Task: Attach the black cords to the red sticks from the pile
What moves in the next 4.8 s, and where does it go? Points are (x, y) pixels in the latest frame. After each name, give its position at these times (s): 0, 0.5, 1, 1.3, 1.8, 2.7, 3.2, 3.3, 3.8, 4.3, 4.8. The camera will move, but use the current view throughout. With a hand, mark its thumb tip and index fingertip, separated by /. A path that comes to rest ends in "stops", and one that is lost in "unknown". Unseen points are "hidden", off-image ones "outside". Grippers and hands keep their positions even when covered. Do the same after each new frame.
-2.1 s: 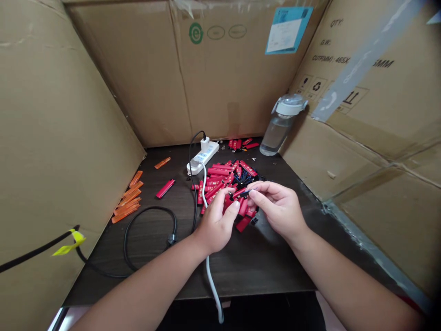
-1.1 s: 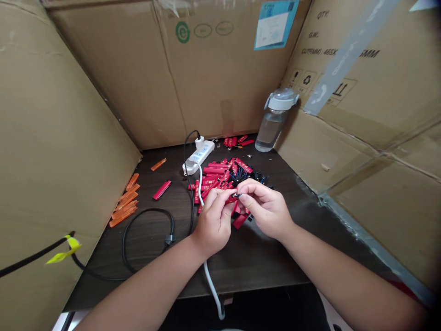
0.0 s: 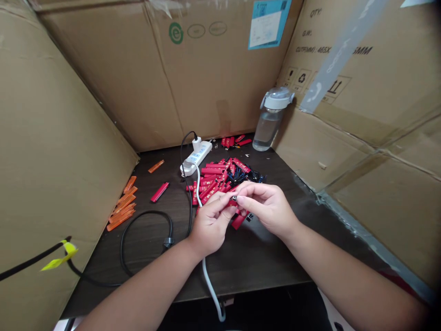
red stick with gold print: (232, 201) (213, 190) (215, 193) (218, 194) (223, 200) (223, 200) (224, 201) (225, 201) (227, 202) (227, 202) (224, 199)
small black plastic piece: hidden hidden hidden hidden (249, 204) (241, 186) (231, 195) (230, 197) (232, 198) (233, 198) hidden
left hand: (235, 206)/(241, 194) (222, 195)/(221, 189) (222, 196)/(222, 190) (225, 198)/(224, 191) (228, 203)/(229, 194) (229, 203)/(230, 194) (230, 204)/(233, 195) (230, 204)/(233, 195) (231, 206)/(234, 195) (231, 206)/(235, 195) (228, 203)/(233, 195)
right hand: (238, 199)/(238, 203) (255, 204)/(258, 204) (254, 221)/(249, 221) (255, 223)/(254, 224) (251, 205)/(252, 207) (243, 188)/(239, 182) (234, 201)/(233, 197) (234, 202)/(233, 197) (236, 203)/(234, 199) (236, 203)/(235, 199) (235, 204)/(227, 198)

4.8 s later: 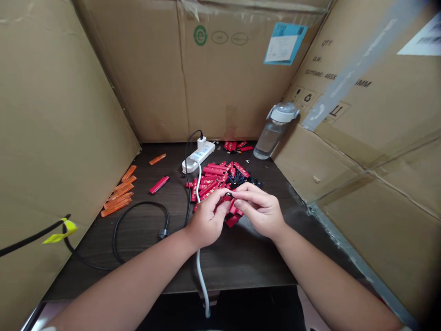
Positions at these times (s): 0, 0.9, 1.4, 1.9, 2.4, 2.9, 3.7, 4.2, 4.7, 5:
red stick with gold print: (227, 198) (211, 198) (213, 200) (214, 201) (223, 212) (223, 215) (228, 224) (184, 174) (169, 183) (160, 189)
left hand: (230, 202)/(235, 195) (222, 198)/(211, 211) (224, 199)/(212, 212) (225, 200)/(214, 213) (232, 215)/(220, 220) (232, 220)/(221, 224) (235, 228)/(225, 233) (189, 176)/(188, 174) (175, 181)/(173, 179) (195, 185)/(194, 186)
right hand: (237, 203)/(231, 196) (268, 191)/(266, 191) (253, 190)/(252, 190) (258, 181)/(257, 183) (235, 210)/(229, 207) (235, 216)/(228, 212) (237, 227)/(235, 218) (242, 191)/(245, 195) (243, 187)/(245, 194) (239, 191)/(242, 197)

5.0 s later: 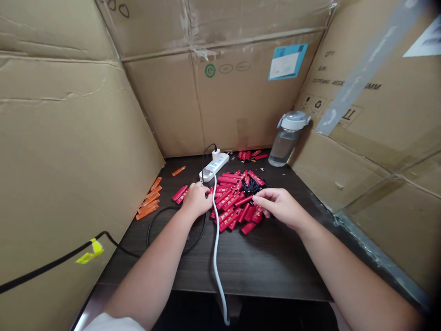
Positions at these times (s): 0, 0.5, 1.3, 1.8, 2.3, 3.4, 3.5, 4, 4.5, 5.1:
red stick with gold print: (209, 192) (210, 192) (196, 180) (220, 196) (219, 196) (221, 196) (221, 197) (221, 197) (222, 197) (227, 201)
left hand: (211, 193)/(211, 195) (210, 198)/(207, 201) (204, 176)/(204, 185) (231, 194)/(225, 205) (228, 192)/(225, 204) (230, 193)/(225, 206) (230, 193)/(225, 207) (230, 192)/(225, 206) (231, 194)/(224, 207) (240, 200)/(238, 208)
right hand: (251, 198)/(255, 204) (249, 198)/(252, 205) (262, 190)/(264, 196) (258, 201)/(256, 202) (263, 190)/(256, 187) (255, 190)/(249, 189) (254, 190)/(250, 190) (253, 192)/(247, 191) (252, 189)/(251, 192) (241, 203)/(243, 197)

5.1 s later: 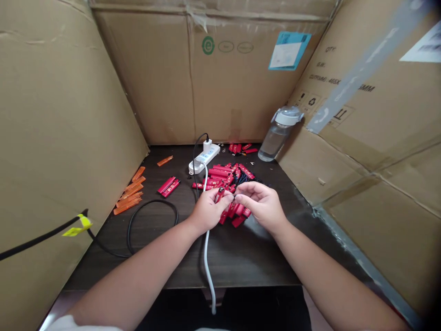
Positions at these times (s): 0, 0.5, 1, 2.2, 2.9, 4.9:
red stick with gold print: (219, 195) (225, 193) (229, 196) (231, 196) (234, 197) (254, 189)
left hand: (234, 194)/(231, 202) (232, 194)/(233, 192) (237, 197)/(233, 199) (240, 199)/(237, 194) (238, 201)/(240, 197) unknown
right hand: (235, 197)/(237, 191) (244, 188)/(246, 184) (247, 188)/(249, 184) (242, 200)/(239, 199) (241, 195)/(242, 202) (266, 181)/(264, 179)

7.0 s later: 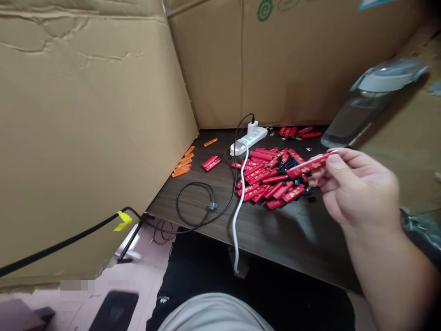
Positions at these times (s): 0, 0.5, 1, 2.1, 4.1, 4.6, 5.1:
red stick with gold print: (311, 165) (309, 165) (312, 165) (310, 166) (297, 165) (301, 164) (277, 181)
black smartphone: hidden (124, 255) (125, 250) (131, 276) hidden hidden hidden
right hand: (323, 157)/(328, 152) (322, 158)/(324, 155) (326, 157)/(327, 153) (324, 157)/(325, 155) (310, 158)/(309, 157) (318, 157)/(316, 156) (282, 180)/(279, 175)

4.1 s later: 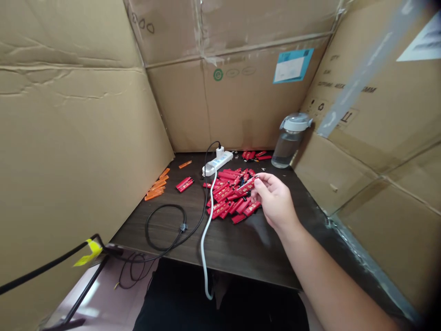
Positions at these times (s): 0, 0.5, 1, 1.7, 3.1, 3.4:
red stick with gold print: (247, 185) (248, 184) (233, 199) (233, 189) (202, 186) (204, 187)
right hand: (252, 179)/(254, 178) (256, 178)/(257, 178) (236, 197)/(235, 194) (238, 184)/(241, 184) (246, 184)/(246, 185) (257, 180)/(258, 181)

